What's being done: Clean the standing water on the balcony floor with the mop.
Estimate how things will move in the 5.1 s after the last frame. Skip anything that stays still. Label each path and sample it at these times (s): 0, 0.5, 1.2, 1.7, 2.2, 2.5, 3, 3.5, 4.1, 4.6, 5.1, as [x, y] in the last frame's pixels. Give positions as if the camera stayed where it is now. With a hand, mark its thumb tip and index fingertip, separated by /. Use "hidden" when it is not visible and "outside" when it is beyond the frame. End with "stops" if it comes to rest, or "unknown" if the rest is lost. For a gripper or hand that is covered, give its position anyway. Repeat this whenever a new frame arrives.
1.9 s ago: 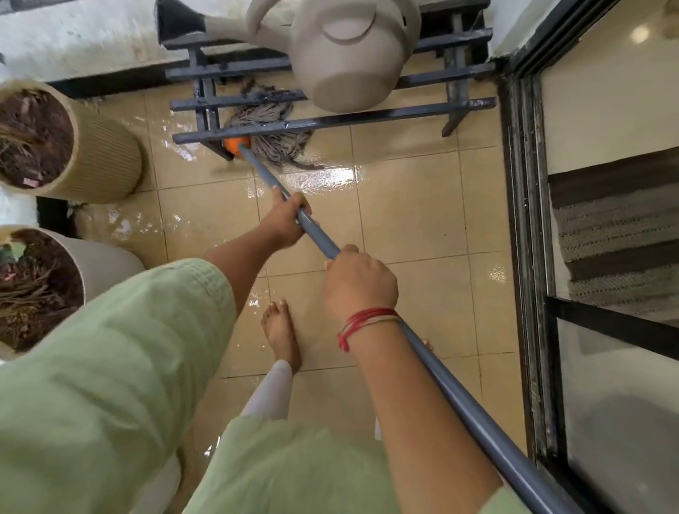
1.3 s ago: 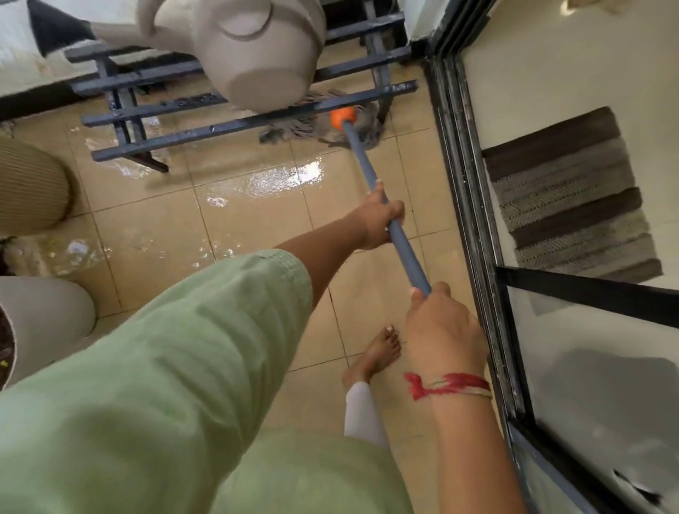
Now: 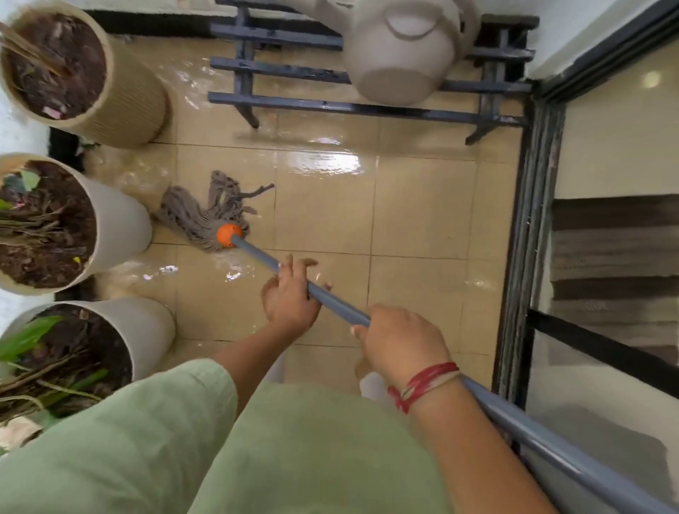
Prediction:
string mop with blue-grey handle and orange hub: [325, 298] [550, 335] [359, 344] [274, 354] [430, 312] [536, 369] [427, 412] [249, 358] [428, 372] [558, 491] [400, 437]
left hand: [331, 281]/[316, 267] [537, 328]/[526, 303] [362, 328]/[354, 307] [272, 341]/[270, 328] [408, 292]/[408, 280] [513, 347]/[508, 330] [416, 388]/[418, 369] [262, 336]/[251, 332] [421, 346]/[409, 343] [536, 458]/[533, 439] [391, 407]/[393, 390]
right hand: [354, 316]/[368, 316] [603, 390]/[600, 405] [373, 392]/[390, 387] [297, 391]/[313, 379] [476, 353]/[485, 354] [580, 430]/[580, 449] [450, 475]/[450, 487] [260, 404]/[275, 397] [480, 432]/[484, 422] outside [416, 510]/outside

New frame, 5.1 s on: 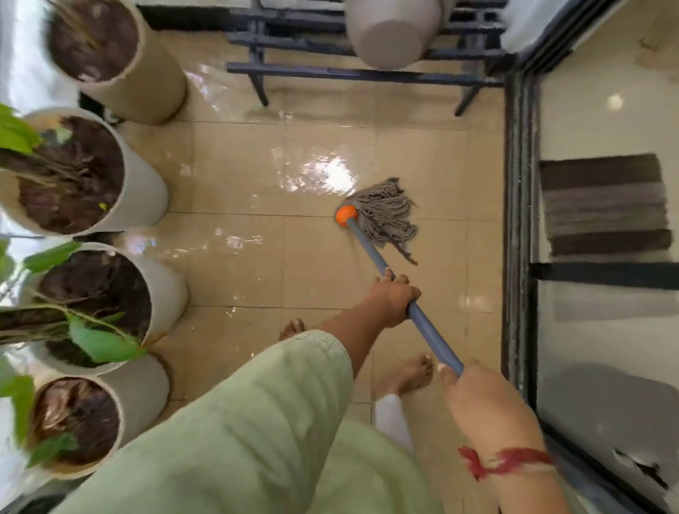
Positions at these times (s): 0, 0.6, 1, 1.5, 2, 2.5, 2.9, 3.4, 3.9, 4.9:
string mop with blue-grey handle and orange hub: [419, 319] [309, 315] [494, 330] [569, 455] [559, 339] [572, 240] [568, 388] [568, 452] [582, 256] [362, 368]
left hand: [408, 308]/[408, 297] [311, 304]/[302, 309] [482, 319]/[472, 310] [542, 430]/[545, 415] [528, 318]/[541, 296] [555, 249]/[573, 215] [570, 425]/[576, 393] [555, 446]/[557, 422] [567, 262]/[575, 229] [364, 370]/[345, 353]
right hand: [442, 354]/[453, 371] [350, 336]/[352, 331] [552, 372]/[563, 384] outside [598, 388]/[592, 407] [589, 246]/[581, 257] [595, 439]/[588, 449] [595, 491]/[598, 511] [604, 268]/[598, 276] [365, 390]/[377, 395]

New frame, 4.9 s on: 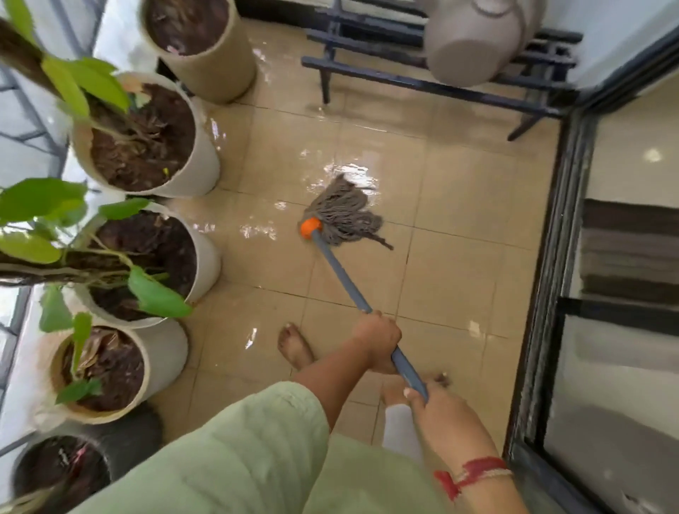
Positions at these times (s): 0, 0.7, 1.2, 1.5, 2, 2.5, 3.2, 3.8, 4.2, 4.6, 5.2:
string mop with blue-grey handle and orange hub: [401, 362] [311, 318] [318, 330] [329, 257] [377, 177] [338, 307] [274, 406] [368, 184] [415, 232] [337, 370] [268, 470]
left hand: [401, 366]/[382, 347] [311, 325]/[306, 325] [313, 343]/[308, 348] [325, 272]/[322, 279] [369, 194]/[364, 192] [336, 306]/[328, 307] [285, 411]/[285, 406] [365, 199]/[364, 199] [415, 241]/[406, 239] [344, 373]/[340, 363] [281, 465]/[279, 463]
right hand: [408, 382]/[415, 390] [340, 313]/[345, 307] [333, 298]/[334, 301] [351, 236]/[361, 232] [409, 171]/[432, 175] [354, 320]/[379, 316] [273, 400]/[287, 382] [396, 177]/[422, 174] [446, 242]/[478, 255] [352, 389]/[380, 387] [269, 461]/[281, 450]

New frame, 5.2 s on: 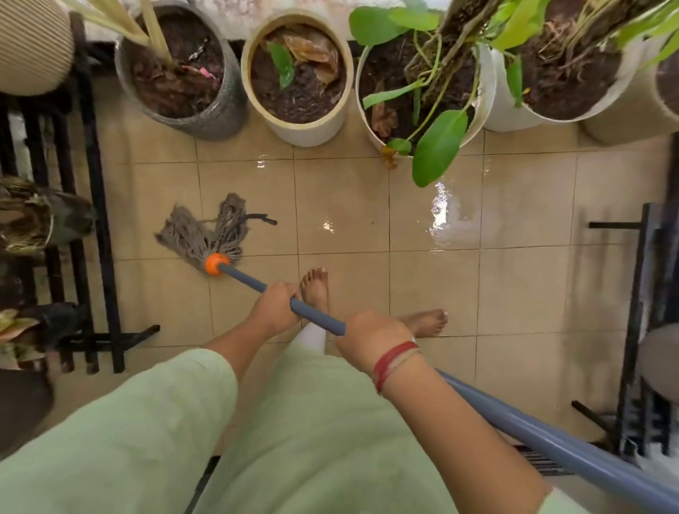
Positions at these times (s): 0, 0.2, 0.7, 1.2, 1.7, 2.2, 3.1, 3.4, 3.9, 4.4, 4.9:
string mop with blue-grey handle and orange hub: [307, 312] [355, 307] [548, 311] [659, 336] [650, 308] outside [661, 250] [646, 289] [673, 203] [668, 313] [612, 296]
left hand: [295, 311]/[296, 307] [339, 305]/[339, 302] [511, 300]/[506, 297] [611, 317]/[620, 307] [608, 284]/[618, 285] [666, 236]/outside [618, 235]/[629, 232] [600, 279]/[608, 272] [627, 193]/[639, 186] [635, 299]/[638, 295] [583, 287]/[581, 274]
right hand: [349, 332]/[348, 331] [423, 341]/[422, 339] [628, 376]/[654, 399] outside outside/[678, 386] outside outside outside outside outside outside/[650, 367]

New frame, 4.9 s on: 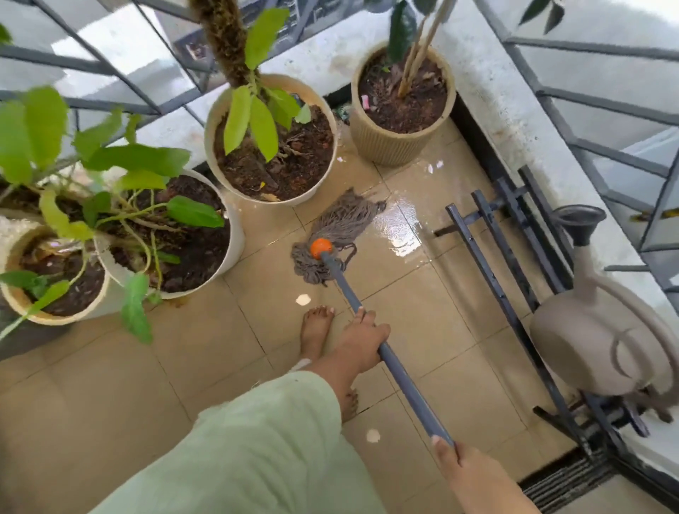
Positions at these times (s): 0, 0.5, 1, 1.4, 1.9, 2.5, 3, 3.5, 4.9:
string mop with blue-grey handle and orange hub: [389, 358] [295, 431] [149, 497] outside [114, 490] [367, 367] [455, 396] [320, 455] [289, 422]
left hand: [379, 348]/[380, 331] [291, 416]/[289, 399] [165, 475]/[167, 456] outside/[73, 503] [153, 448]/[149, 449] [364, 341]/[359, 332] [439, 368]/[446, 349] [322, 432]/[324, 410] [288, 396]/[288, 379]
right hand: [431, 418]/[431, 440] [331, 492]/[348, 498] outside outside outside [410, 444]/[426, 482] [488, 481]/outside outside [319, 489]/outside

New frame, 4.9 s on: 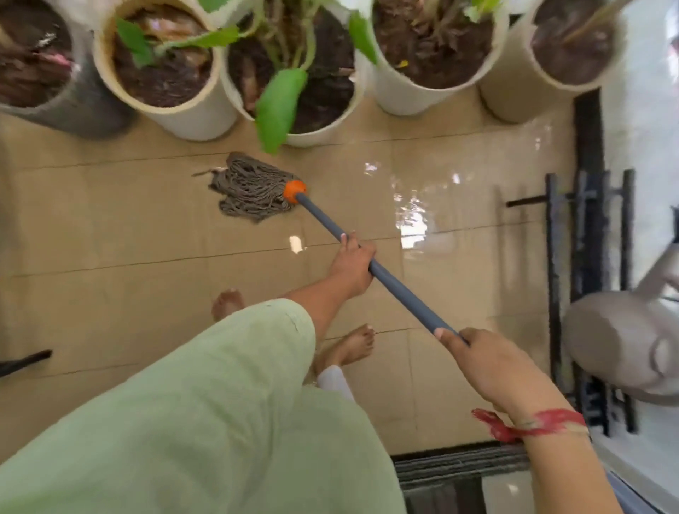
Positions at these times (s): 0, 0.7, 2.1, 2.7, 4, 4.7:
string mop with blue-grey handle and orange hub: [383, 276] [509, 379] [269, 297] [514, 361] [172, 364] [389, 335]
left hand: [366, 265]/[367, 252] [489, 360]/[493, 351] [269, 286]/[263, 281] [489, 337]/[492, 326] [176, 351]/[177, 342] [373, 314]/[375, 304]
right hand: [438, 320]/[451, 352] [546, 457]/[532, 486] [305, 330]/[328, 340] [560, 444]/[560, 474] [188, 411]/[218, 414] [440, 401]/[458, 437]

